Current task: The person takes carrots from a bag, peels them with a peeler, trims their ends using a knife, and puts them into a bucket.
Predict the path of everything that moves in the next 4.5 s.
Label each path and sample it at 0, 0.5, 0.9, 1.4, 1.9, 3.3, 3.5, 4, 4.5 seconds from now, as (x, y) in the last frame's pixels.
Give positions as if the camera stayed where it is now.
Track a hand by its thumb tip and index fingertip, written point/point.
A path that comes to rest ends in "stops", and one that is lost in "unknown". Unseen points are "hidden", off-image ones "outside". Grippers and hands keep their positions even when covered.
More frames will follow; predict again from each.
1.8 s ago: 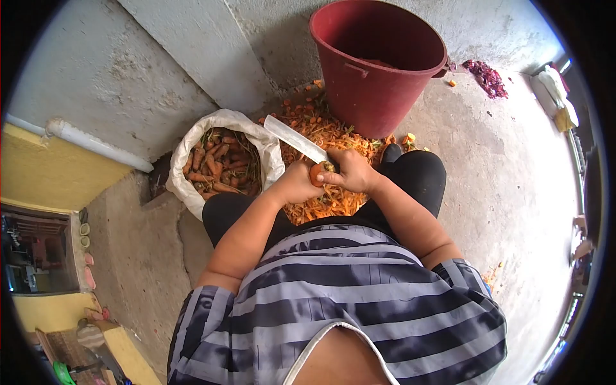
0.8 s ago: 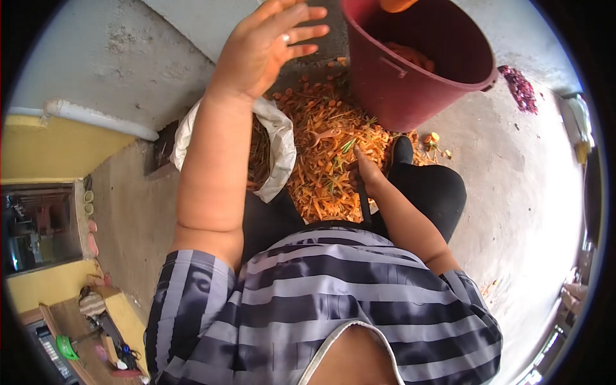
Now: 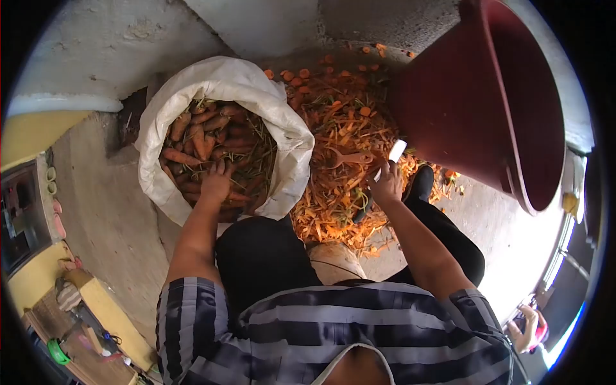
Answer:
large kitchen knife with black handle: (383, 171) (377, 190) stops
peach Y-shaped peeler: (348, 158) (351, 165) (387, 183) (437, 278) (458, 253) (407, 320) (452, 253) (447, 252) (438, 260)
carrot with green stalks: hidden hidden (263, 187) (359, 267) (389, 343) (379, 338) (385, 337) (383, 333) (382, 331)
left hand: (226, 181)/(227, 166) (221, 177)/(219, 168) (254, 178)/(260, 164) (356, 260)/(364, 261) (396, 344)/(404, 334) (391, 330)/(396, 329) (392, 333)/(400, 330) (389, 329)/(397, 327) (392, 325)/(401, 323)
right hand: (371, 178)/(384, 157) (359, 173)/(364, 165) (402, 192)/(401, 184) (464, 295)/(458, 288) (487, 268)/(485, 265) (430, 349)/(431, 337) (477, 268)/(475, 266) (470, 268)/(468, 265) (462, 279)/(460, 275)

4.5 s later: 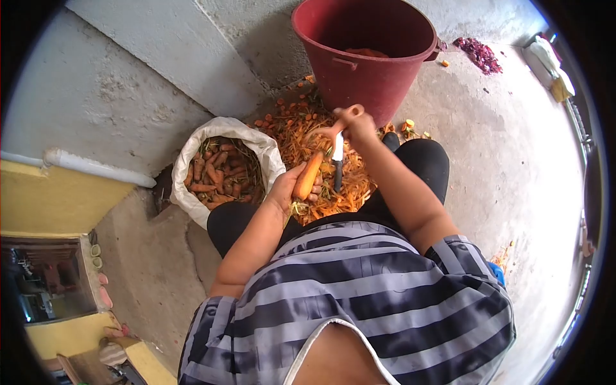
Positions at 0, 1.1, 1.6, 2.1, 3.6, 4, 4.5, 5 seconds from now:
large kitchen knife with black handle: (338, 158) (338, 158) (338, 158) (338, 158) (338, 158) (336, 147) (327, 146) (305, 141)
peach Y-shaped peeler: (336, 128) (351, 120) (336, 127) (321, 147) (320, 145) (316, 150) stops
carrot with green stalks: (308, 176) (310, 178) (309, 176) (306, 178) (286, 153) (285, 145) (284, 132) (292, 155)
left hand: (305, 161)/(319, 165) (307, 164)/(321, 167) (306, 163)/(320, 166) (307, 163)/(319, 163) (284, 145)/(290, 145) (287, 140)/(289, 137) (290, 133)/(290, 127) (302, 159)/(300, 145)
right hand: (336, 113)/(342, 116) (351, 104)/(357, 108) (339, 108)/(344, 111) (321, 125)/(326, 128) (324, 140)/(331, 146) (329, 156)/(340, 154) (327, 141)/(327, 143) (305, 150)/(308, 148)

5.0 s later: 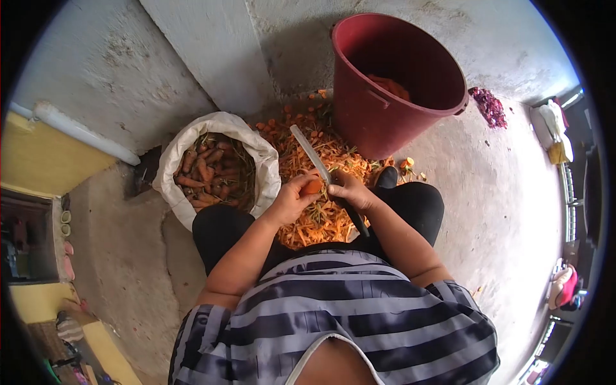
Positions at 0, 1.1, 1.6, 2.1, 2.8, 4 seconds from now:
large kitchen knife with black handle: (324, 174) (326, 183) (304, 194) (330, 182) (307, 203) (338, 176)
carrot with green stalks: (310, 188) (295, 205) (300, 210) (301, 199) (303, 215) hidden
left hand: (319, 194)/(320, 179) (295, 186)/(302, 192) (304, 187)/(312, 191) (291, 189)/(296, 190) (301, 196)/(313, 195) (223, 186)/(220, 189)
right hand: (327, 188)/(324, 181) (326, 220)/(349, 197) (313, 229)/(333, 208) (332, 191)/(327, 198) (311, 236)/(321, 212) (331, 177)/(340, 183)

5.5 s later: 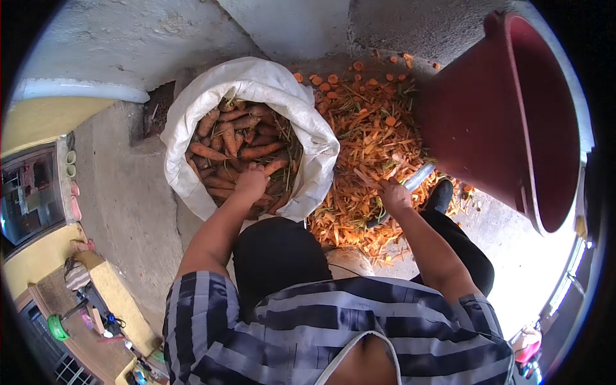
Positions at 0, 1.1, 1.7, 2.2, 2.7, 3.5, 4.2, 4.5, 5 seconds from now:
peach Y-shaped peeler: (373, 183) (438, 196) (439, 167) (428, 212) (466, 158) (393, 243) (424, 204) (399, 244) (384, 235)
large tapered carrot: hidden (326, 176) (371, 182) (402, 213) (386, 231) (374, 234) (361, 238) (372, 239) (371, 255)
left hand: (269, 179)/(262, 175) (238, 246)/(263, 179) (375, 145)/(381, 153) (402, 188)/(423, 200) (380, 217)/(396, 222) (370, 222)/(385, 225) (362, 214)/(378, 224) (373, 223)/(389, 227) (385, 225)/(398, 228)
right hand: (381, 191)/(382, 185) (445, 223)/(456, 203) (459, 173)/(462, 166) (470, 214)/(461, 205) (496, 159)/(489, 162) (415, 249)/(417, 226) (449, 217)/(449, 220) (422, 254)/(423, 242) (402, 229)/(400, 224)

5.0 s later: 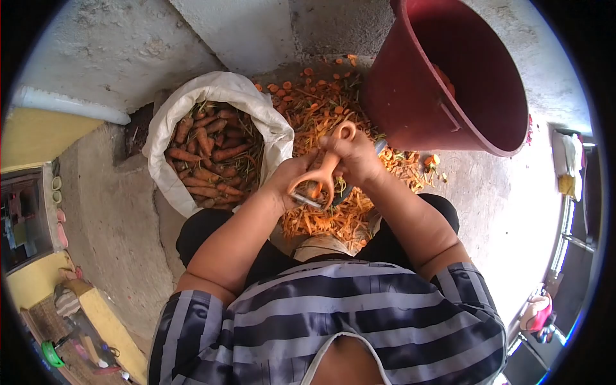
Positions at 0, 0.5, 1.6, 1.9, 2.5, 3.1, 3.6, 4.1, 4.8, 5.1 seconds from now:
peach Y-shaped peeler: (325, 169) (325, 170) (326, 159) (353, 125) (335, 144) (333, 147) (388, 163) (435, 196) (395, 302) (429, 223)
large tapered carrot: (314, 181) (308, 172) (311, 180) (306, 170) (306, 175) (308, 179) (327, 202) (351, 279) (343, 293) (351, 301)
left hand: (317, 150)/(332, 156) (305, 148)/(321, 156) (311, 155)/(325, 167) (306, 150)/(320, 158) (307, 153)/(323, 161) (307, 151)/(323, 157) (325, 181)/(343, 188) (352, 269)/(368, 269) (347, 280)/(363, 285) (355, 289)/(370, 289)
right hand: (324, 140)/(326, 142) (325, 145)/(327, 142) (329, 126)/(333, 129) (359, 97)/(362, 104) (343, 111)/(346, 115) (336, 114)/(342, 117) (402, 135)/(402, 140) (452, 180)/(449, 184) (421, 290)/(419, 276) (450, 208)/(448, 210)

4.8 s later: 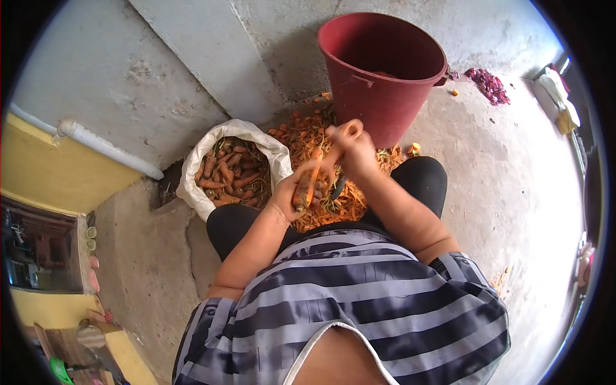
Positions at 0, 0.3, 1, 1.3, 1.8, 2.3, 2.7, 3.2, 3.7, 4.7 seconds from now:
large kitchen knife with black handle: (340, 183) (340, 183) (340, 183) (340, 183) (340, 183) (340, 183) (340, 183) (340, 183) (340, 183) (347, 165)
peach Y-shaped peeler: (331, 157) (352, 124) (341, 141) (348, 125) (338, 136) (323, 151) (316, 170) (320, 166) (326, 145) (300, 127)
large tapered carrot: (307, 183) (313, 185) (306, 177) (313, 183) (312, 183) (307, 183) (307, 182) (306, 179) (301, 184) (299, 156)
left hand: (303, 166)/(319, 174) (309, 170)/(324, 173) (304, 162)/(318, 167) (309, 167)/(323, 173) (309, 170)/(322, 175) (304, 167)/(316, 171) (304, 164)/(314, 170) (302, 163)/(317, 167) (299, 167)/(313, 170) (298, 152)/(302, 153)
right hand: (332, 129)/(336, 132) (355, 106)/(361, 112) (339, 119)/(346, 122) (350, 107)/(356, 113) (339, 117)/(346, 120) (324, 127)/(331, 129) (312, 144)/(318, 144) (315, 140)/(323, 142) (327, 121)/(330, 125) (336, 172)/(346, 178)

